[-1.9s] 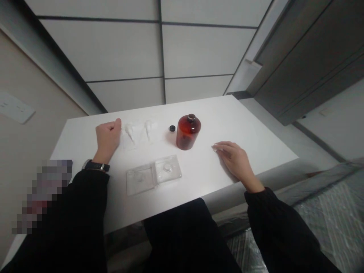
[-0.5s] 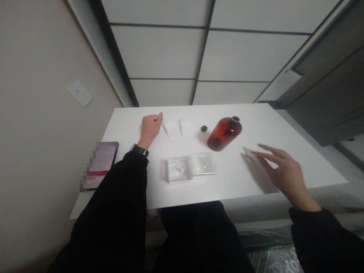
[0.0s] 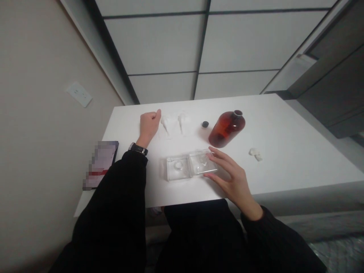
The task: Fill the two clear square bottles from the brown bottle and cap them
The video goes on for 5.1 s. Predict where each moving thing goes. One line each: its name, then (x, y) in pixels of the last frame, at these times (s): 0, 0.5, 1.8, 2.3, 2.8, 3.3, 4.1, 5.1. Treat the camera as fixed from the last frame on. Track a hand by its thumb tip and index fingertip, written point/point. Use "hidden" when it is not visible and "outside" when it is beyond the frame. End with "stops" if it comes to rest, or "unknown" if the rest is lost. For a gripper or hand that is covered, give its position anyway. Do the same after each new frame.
clear square bottle: (202, 163) (199, 166) (195, 151) stops
white pump cap: (165, 124) (165, 124) (165, 124) (165, 124) (163, 115) (161, 110) (166, 108) (175, 146)
left hand: (159, 110)/(151, 122) (160, 109)/(151, 122) (156, 106)/(153, 120) (161, 122)/(164, 112) (161, 113)/(158, 108) (159, 108)/(155, 106) (164, 110)/(160, 101) (175, 155)/(168, 140)
right hand: (204, 172)/(205, 156) (188, 182)/(186, 152) (249, 181)/(257, 199) (161, 245)/(164, 243) (169, 256)/(164, 262) (170, 247)/(178, 252) (148, 227)/(164, 218) (155, 245)/(163, 233)

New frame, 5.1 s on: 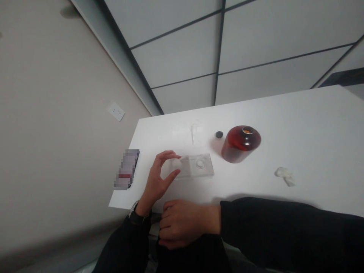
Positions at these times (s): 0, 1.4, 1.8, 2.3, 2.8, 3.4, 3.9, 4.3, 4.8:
left hand: (180, 170)/(173, 155) (183, 167)/(181, 161) (182, 167)/(177, 160) (187, 172)/(182, 160) (188, 171)/(183, 158) (187, 169)/(182, 158) (184, 167)/(182, 162) (182, 168)/(180, 161) (183, 167)/(178, 162)
right hand: (158, 248)/(167, 238) (157, 233)/(172, 224) (156, 232)/(170, 224) (156, 232)/(170, 225) (158, 232)/(171, 226) (159, 233)/(172, 227) (159, 231)/(172, 228) (159, 234)/(171, 227) (158, 234)/(170, 228)

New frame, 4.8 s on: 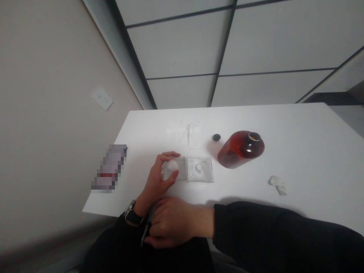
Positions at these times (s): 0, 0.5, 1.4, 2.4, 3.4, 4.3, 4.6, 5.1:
white pump cap: (189, 130) (189, 130) (189, 130) (194, 154) (200, 165) (206, 165) stops
left hand: (178, 170)/(173, 164) (177, 170)/(175, 165) (145, 172)/(151, 140) (197, 161)/(194, 148) (194, 172)/(212, 153) (195, 172)/(224, 138) (199, 174)/(225, 140) (198, 172)/(211, 129)

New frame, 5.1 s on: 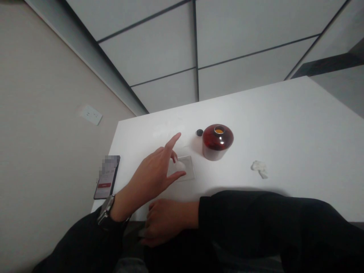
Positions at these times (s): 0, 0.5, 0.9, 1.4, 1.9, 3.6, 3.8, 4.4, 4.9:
small black cap: (200, 133) (200, 133) (200, 133) (200, 133) (200, 133) (196, 128) (200, 113) (214, 125) (213, 136)
left hand: (178, 172)/(179, 132) (181, 177)/(182, 151) (178, 172)/(179, 161) (182, 176)/(185, 160) (182, 171)/(177, 160) (200, 132)/(201, 131) (207, 118)/(213, 112) (225, 129)/(226, 117) (222, 142)/(225, 131)

